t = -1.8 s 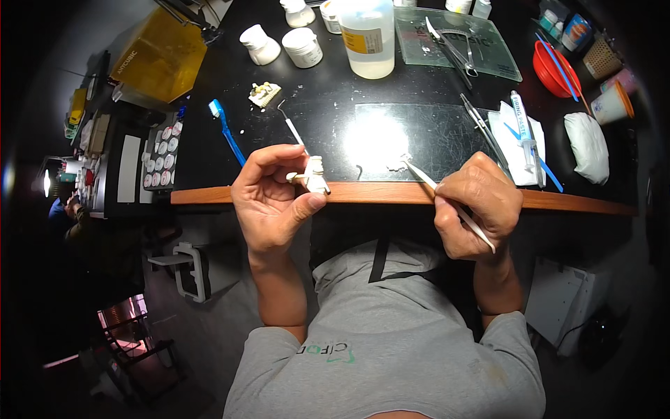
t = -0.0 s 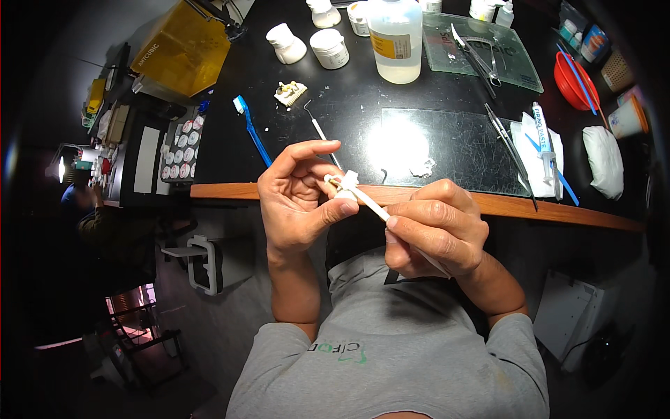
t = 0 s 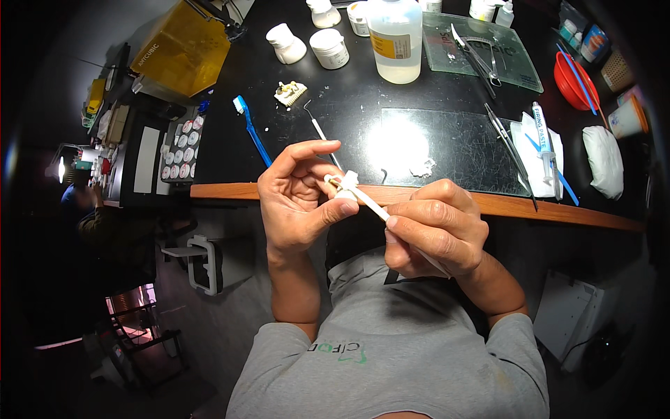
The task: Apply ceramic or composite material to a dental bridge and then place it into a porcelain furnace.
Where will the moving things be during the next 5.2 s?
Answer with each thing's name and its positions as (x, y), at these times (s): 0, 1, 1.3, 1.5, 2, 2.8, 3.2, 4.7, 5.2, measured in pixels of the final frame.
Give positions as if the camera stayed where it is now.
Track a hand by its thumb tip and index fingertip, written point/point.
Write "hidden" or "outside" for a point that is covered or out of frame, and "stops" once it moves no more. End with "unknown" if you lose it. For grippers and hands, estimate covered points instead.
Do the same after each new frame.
small plaster dental model with bridge: (344, 186) (345, 183) (345, 184) (346, 182) (345, 180) (348, 190) (350, 192) (349, 200) (349, 200)
white double-ended modeling spatula: (396, 224) (394, 220) (395, 220) (408, 217) (475, 203) (419, 209) (412, 223) (397, 230) (398, 231)
left hand: (355, 206)/(331, 142) (355, 201)/(331, 137) (355, 202)/(331, 138) (358, 201)/(339, 145) (353, 204)/(341, 157) (357, 210)/(349, 172) (356, 218)/(355, 173) (356, 228)/(352, 185) (363, 226)/(354, 186)
right hand: (389, 222)/(391, 221) (388, 219)/(389, 217) (389, 219)/(390, 217) (406, 215)/(411, 213) (473, 197)/(472, 192) (417, 210)/(419, 203) (406, 223)/(406, 222) (384, 257)/(393, 233) (384, 259)/(394, 234)

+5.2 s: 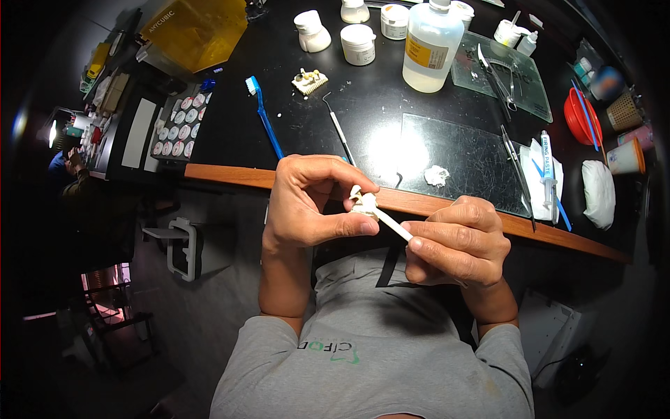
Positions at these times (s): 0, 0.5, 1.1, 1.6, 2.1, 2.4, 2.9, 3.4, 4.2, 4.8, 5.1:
small plaster dental model with bridge: (363, 204) (364, 205) (364, 204) (365, 205) (365, 206) (364, 206) (364, 206) (363, 206) (359, 197) (368, 191) (370, 193)
white double-ended modeling spatula: (414, 241) (414, 241) (414, 240) (417, 243) (419, 243) (420, 241) (419, 242) (420, 240) (477, 219) (488, 207) (483, 208)
right hand: (398, 267)/(410, 243) (397, 267)/(409, 244) (398, 268)/(410, 244) (399, 264)/(411, 246) (400, 263)/(413, 244) (400, 263)/(414, 245) (401, 264)/(413, 243) (401, 264)/(415, 243) (470, 218)/(474, 214) (480, 203)/(483, 199) (477, 205)/(479, 199)

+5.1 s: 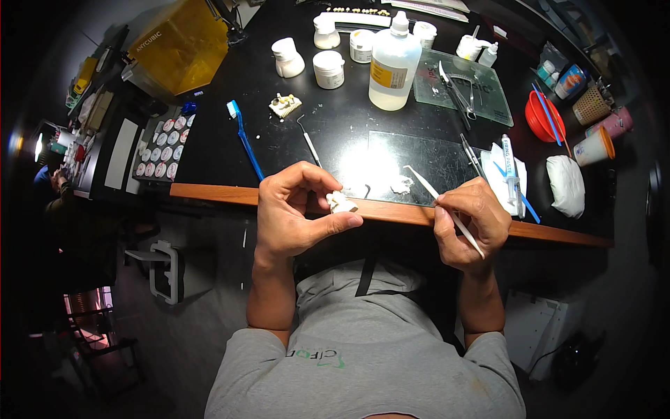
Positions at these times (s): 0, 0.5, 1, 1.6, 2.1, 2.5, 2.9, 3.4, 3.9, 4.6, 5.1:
small plaster dental model with bridge: (341, 203) (349, 200) (349, 198) (350, 197) (349, 195) (360, 203) (345, 190) (341, 194) (342, 195) (342, 193) (337, 196)
white double-ended modeling spatula: (446, 207) (451, 217) (445, 222) (438, 190) (442, 180) (442, 180) (442, 180) (487, 181) (453, 210) (442, 216) (414, 224)
left hand: (356, 222)/(336, 190) (360, 203)/(333, 195) (361, 201)/(334, 194) (364, 200)/(336, 195) (363, 200)/(338, 189) (367, 209)/(343, 197) (356, 201)/(346, 177) (353, 206)/(346, 180) (354, 208)/(345, 180) (353, 205)/(347, 180) (348, 212)/(342, 185)
right hand: (442, 207)/(442, 201) (449, 219)/(447, 210) (445, 220)/(445, 216) (417, 229)/(438, 189) (415, 346)/(410, 287) outside (444, 204)/(439, 189) (464, 184)/(478, 175) (447, 209)/(446, 204) (438, 220)/(432, 208) (407, 222)/(401, 209)

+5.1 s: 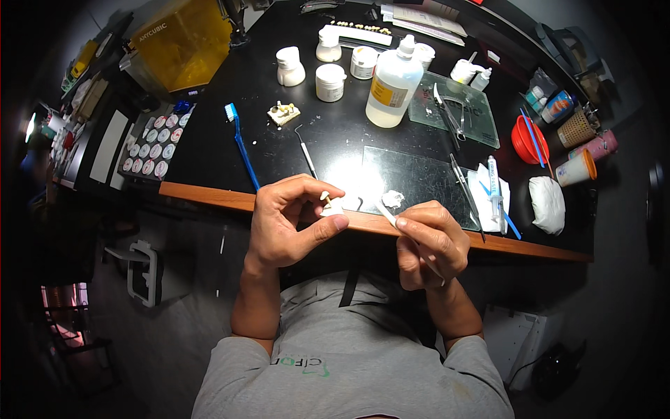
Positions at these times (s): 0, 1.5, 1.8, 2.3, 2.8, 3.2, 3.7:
small plaster dental model with bridge: (332, 206) (337, 219) stops
white double-ended modeling spatula: (409, 235) (379, 249) stops
left hand: (342, 222)/(337, 196) (345, 241)/(343, 204) stops
right hand: (398, 234)/(395, 221) (361, 261)/(372, 253) (359, 263)/(372, 253) (362, 259)/(372, 252) stops

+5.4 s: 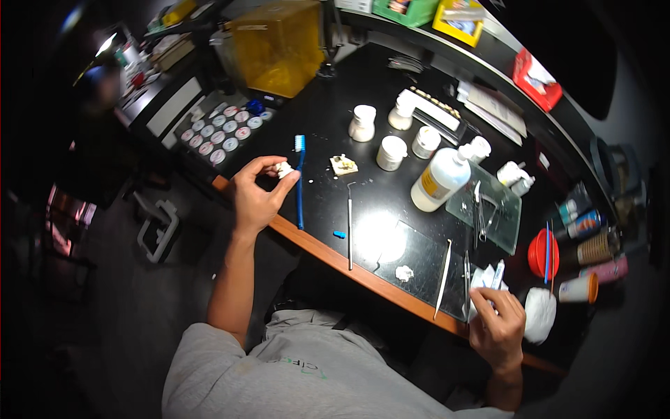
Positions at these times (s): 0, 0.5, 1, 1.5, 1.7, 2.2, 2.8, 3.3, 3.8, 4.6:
small plaster dental model with bridge: (284, 170) (287, 162) (302, 174) (289, 180) (232, 192) (64, 280) (44, 296) (31, 285) (26, 251) (24, 216)
left hand: (291, 174)/(283, 162) (297, 165)/(282, 154) (309, 178)/(294, 168) (300, 183)/(285, 168) (241, 195)/(226, 180) (67, 280)/(61, 277) (45, 293)/(43, 297) (31, 284)/(30, 288) (27, 249)/(26, 252) (25, 215)/(23, 217)
right hand: (475, 310)/(471, 286) (535, 298)/(530, 282) (531, 253)/(526, 243) (454, 268)/(430, 260) (395, 253)/(371, 249) (66, 236)/(64, 245) (38, 226)/(42, 228) unknown

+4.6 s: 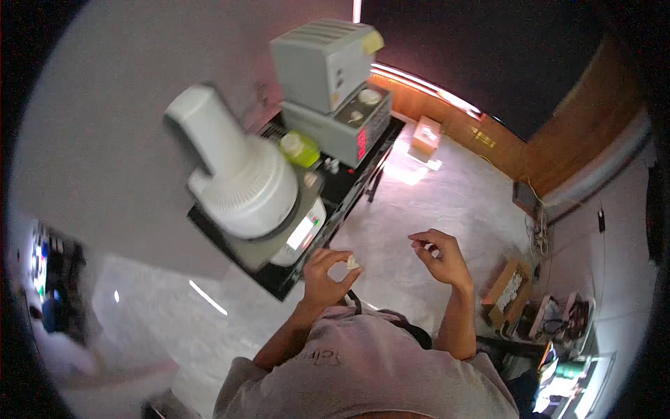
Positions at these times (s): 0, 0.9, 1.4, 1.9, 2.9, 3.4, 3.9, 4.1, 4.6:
small plaster dental model with bridge: (353, 263) (384, 170) (394, 165) stops
left hand: (358, 268)/(349, 254) (390, 170)/(378, 165) (398, 165)/(388, 159) stops
right hand: (419, 244)/(413, 234) (380, 136)/(383, 113) (382, 134)/(383, 113) (380, 133)/(382, 113) (373, 155)/(370, 140) (368, 159)/(366, 145) (367, 154)/(367, 143) (368, 153)/(367, 144) (371, 150)/(370, 139)

